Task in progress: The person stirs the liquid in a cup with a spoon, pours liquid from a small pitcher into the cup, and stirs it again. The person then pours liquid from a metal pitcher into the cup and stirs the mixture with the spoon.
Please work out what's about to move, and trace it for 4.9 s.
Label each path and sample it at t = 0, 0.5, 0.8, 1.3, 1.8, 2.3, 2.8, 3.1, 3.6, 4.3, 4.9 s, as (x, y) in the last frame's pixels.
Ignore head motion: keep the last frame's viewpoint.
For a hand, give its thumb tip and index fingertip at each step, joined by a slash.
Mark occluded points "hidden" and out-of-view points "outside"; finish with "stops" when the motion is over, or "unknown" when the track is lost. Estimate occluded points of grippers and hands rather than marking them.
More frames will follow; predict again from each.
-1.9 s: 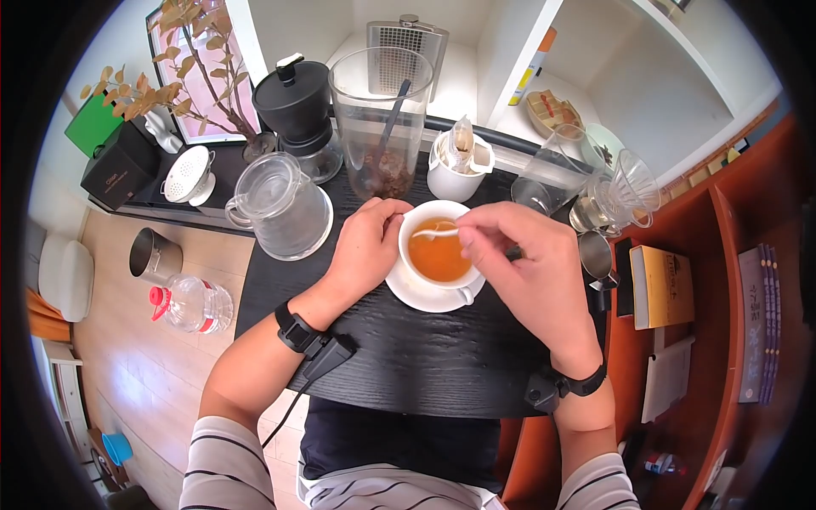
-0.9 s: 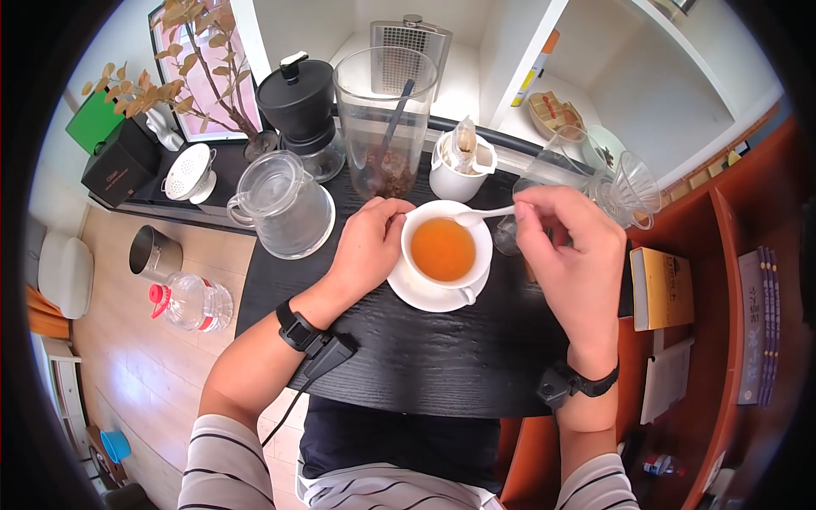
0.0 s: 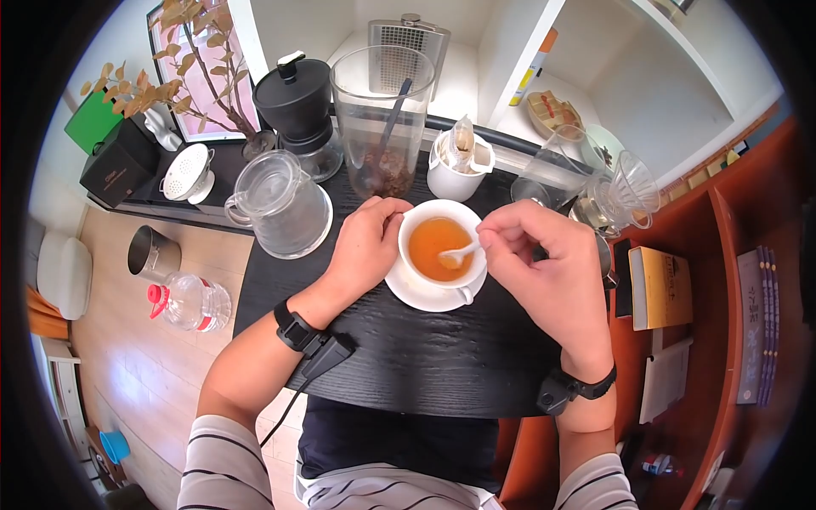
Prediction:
white ceramic spoon: (469, 249) (493, 239) (447, 237) (462, 256) (482, 249) (489, 235) (483, 221) (447, 250) (479, 252) (481, 248) (482, 242)
right hand: (486, 241)/(488, 231) (520, 230)/(522, 219) (477, 233)/(477, 221) (494, 244)/(498, 235) (512, 232)/(512, 223) (518, 221)/(521, 216) (506, 220)/(512, 210) (472, 243)/(473, 231) (503, 235)/(505, 228) stops

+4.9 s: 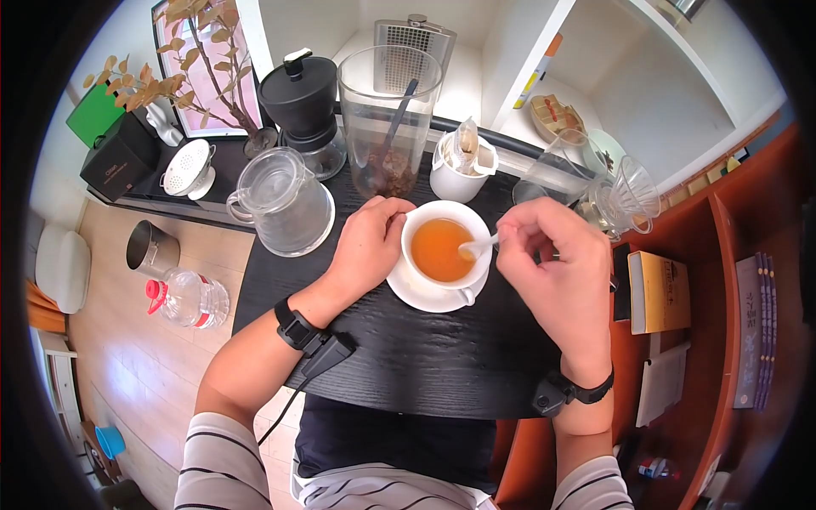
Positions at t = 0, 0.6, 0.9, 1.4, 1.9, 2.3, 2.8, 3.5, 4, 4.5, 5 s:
white ceramic spoon: (486, 244) (489, 238) (455, 225) (459, 246) (464, 257) (459, 289) (459, 300) (475, 326) (465, 311) (460, 309) (467, 312)
right hand: (506, 235)/(510, 227) (515, 223)/(519, 219) (482, 229)/(485, 217) (487, 232)/(488, 231) (491, 239)/(495, 234) (486, 287)/(487, 276) (509, 319)/(514, 305) (529, 349)/(532, 344) (513, 333)/(514, 328) (504, 336)/(507, 329) (521, 280)/(534, 265)

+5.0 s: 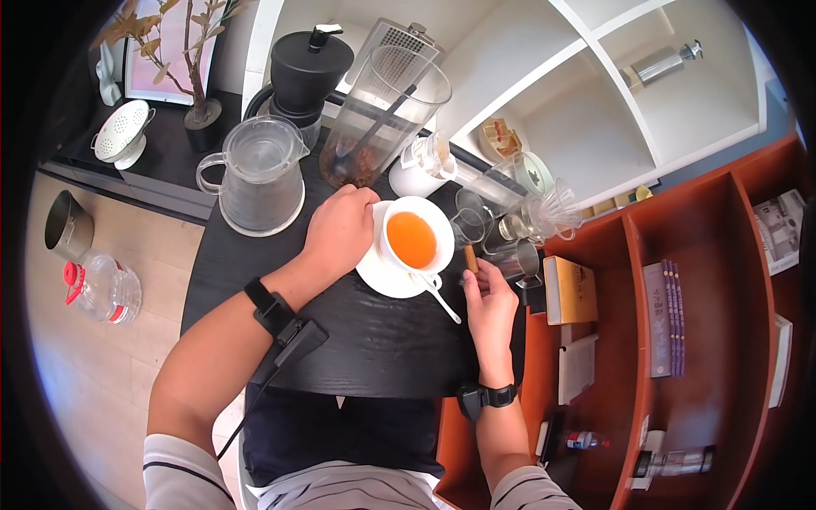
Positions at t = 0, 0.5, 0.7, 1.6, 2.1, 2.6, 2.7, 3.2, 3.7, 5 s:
white teacup: (416, 236) (416, 236) (416, 236) (416, 236) (416, 236) (416, 236) (416, 236) (417, 236) (449, 233) (563, 273)
right hand: (468, 272)/(478, 259) (489, 270)/(497, 260) (543, 278)/(546, 269) (532, 281)/(542, 269) (436, 294)/(438, 284) (435, 283)/(421, 282) (435, 282)/(421, 282) (439, 277)/(424, 282) (477, 279)/(459, 283) (585, 302)/(573, 308)

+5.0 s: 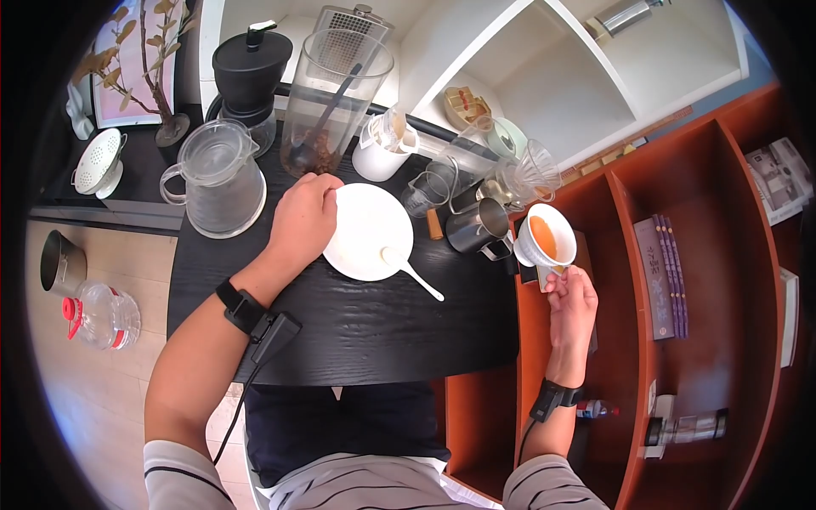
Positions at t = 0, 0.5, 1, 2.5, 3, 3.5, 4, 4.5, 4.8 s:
white teacup: (546, 237) (541, 230) (536, 228) (532, 216) (525, 212) (521, 211) (532, 211) (503, 213) (406, 210)
right hand: (573, 266)/(560, 273) (567, 256)/(557, 261) (561, 251)/(551, 256) (559, 237)/(551, 242) (549, 236)/(549, 240) (541, 238)/(545, 237) (555, 239)/(548, 244) (540, 252)/(521, 257) (449, 242)/(430, 252)

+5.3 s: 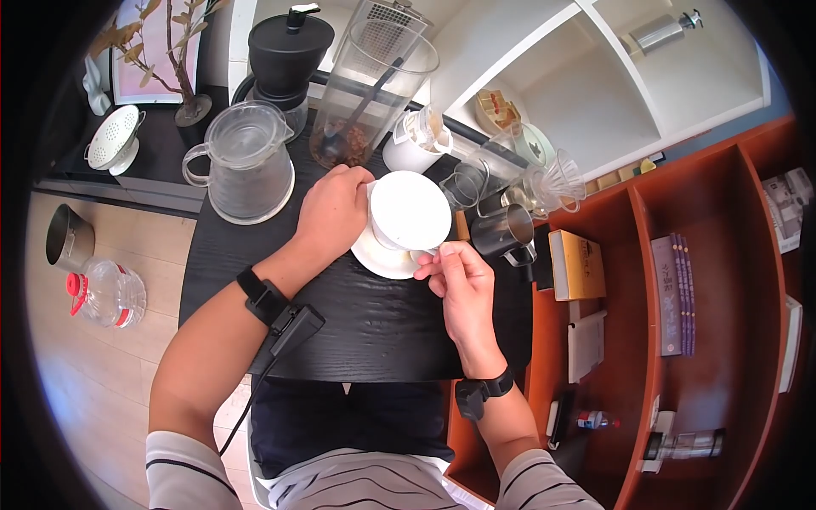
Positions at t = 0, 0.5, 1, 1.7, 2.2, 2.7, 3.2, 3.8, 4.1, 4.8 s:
metal gooseneck pitcher: (502, 231) (502, 231) (502, 231) (502, 231) (502, 231) (502, 231) (570, 219) (593, 227) (626, 228) (623, 234)
right hand: (445, 245)/(428, 254) (449, 245)/(430, 251) (459, 242)/(451, 247) outside outside (559, 250)/(556, 248) (526, 250)/(514, 258) (540, 254)/(527, 263) (559, 259)/(543, 264) (554, 261)/(542, 265)

